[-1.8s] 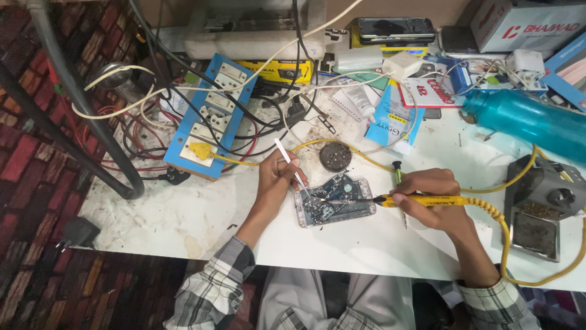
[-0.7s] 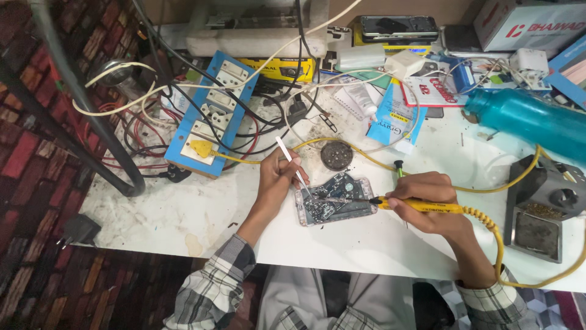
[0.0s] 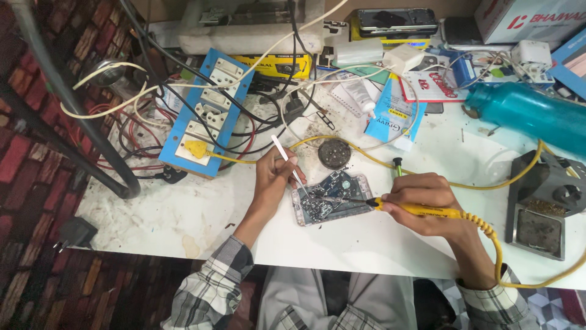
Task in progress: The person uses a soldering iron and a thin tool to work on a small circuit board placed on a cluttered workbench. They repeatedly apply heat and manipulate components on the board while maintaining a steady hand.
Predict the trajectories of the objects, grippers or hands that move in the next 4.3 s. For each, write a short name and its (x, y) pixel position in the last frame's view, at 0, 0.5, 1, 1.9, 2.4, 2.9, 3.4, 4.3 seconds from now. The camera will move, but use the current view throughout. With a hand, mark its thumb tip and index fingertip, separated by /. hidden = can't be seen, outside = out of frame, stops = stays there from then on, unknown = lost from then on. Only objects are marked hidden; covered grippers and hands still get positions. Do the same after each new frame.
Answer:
right hand: (386, 207)/(388, 201) (387, 197)/(399, 202) (385, 205)/(388, 199) (386, 197)/(397, 199) (388, 194)/(396, 198) (386, 197)/(396, 198) (382, 202)/(388, 201) (383, 202)/(392, 203)

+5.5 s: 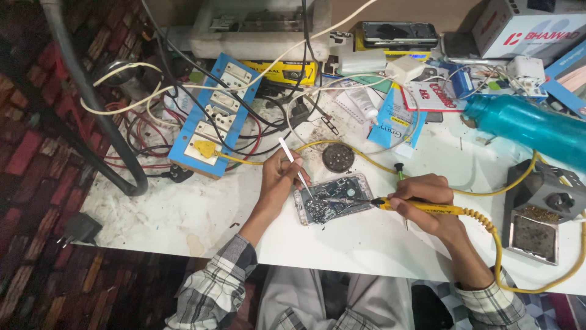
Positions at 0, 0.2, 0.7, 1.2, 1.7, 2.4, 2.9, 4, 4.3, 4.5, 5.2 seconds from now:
right hand: (396, 202)/(400, 201) (395, 202)/(401, 203) (393, 203)/(400, 205) (393, 203)/(399, 202) (391, 202)/(395, 202) (387, 205)/(394, 206) (385, 208)/(391, 209) (385, 202)/(393, 204) (387, 198)/(396, 201) (386, 203)/(394, 204) (383, 206)/(390, 206)

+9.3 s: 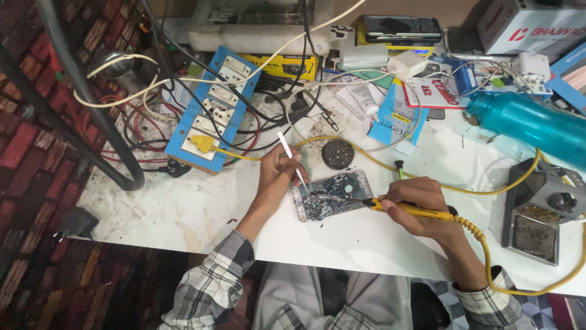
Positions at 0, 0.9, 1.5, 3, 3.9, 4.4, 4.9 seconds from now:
yellow soldering iron: (400, 207) (401, 209) (401, 209) (419, 205) (410, 208) (409, 209) (424, 201)
right hand: (384, 204)/(388, 203) (385, 204)/(394, 207) (385, 200)/(394, 205) (404, 198)/(407, 201) (393, 201)/(406, 206) (390, 201)/(403, 208) (407, 193)/(410, 198)

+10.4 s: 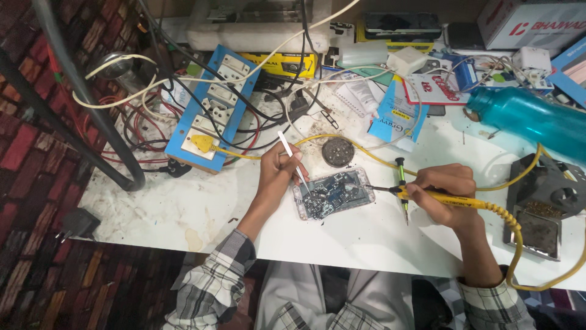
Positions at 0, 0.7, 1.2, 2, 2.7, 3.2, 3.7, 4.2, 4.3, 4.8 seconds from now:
right hand: (411, 187)/(418, 192) (419, 188)/(427, 194) (416, 184)/(420, 190) (421, 185)/(426, 190) (418, 183)/(424, 188) (418, 184)/(423, 188) (420, 179)/(425, 184) (416, 181)/(423, 185) stops

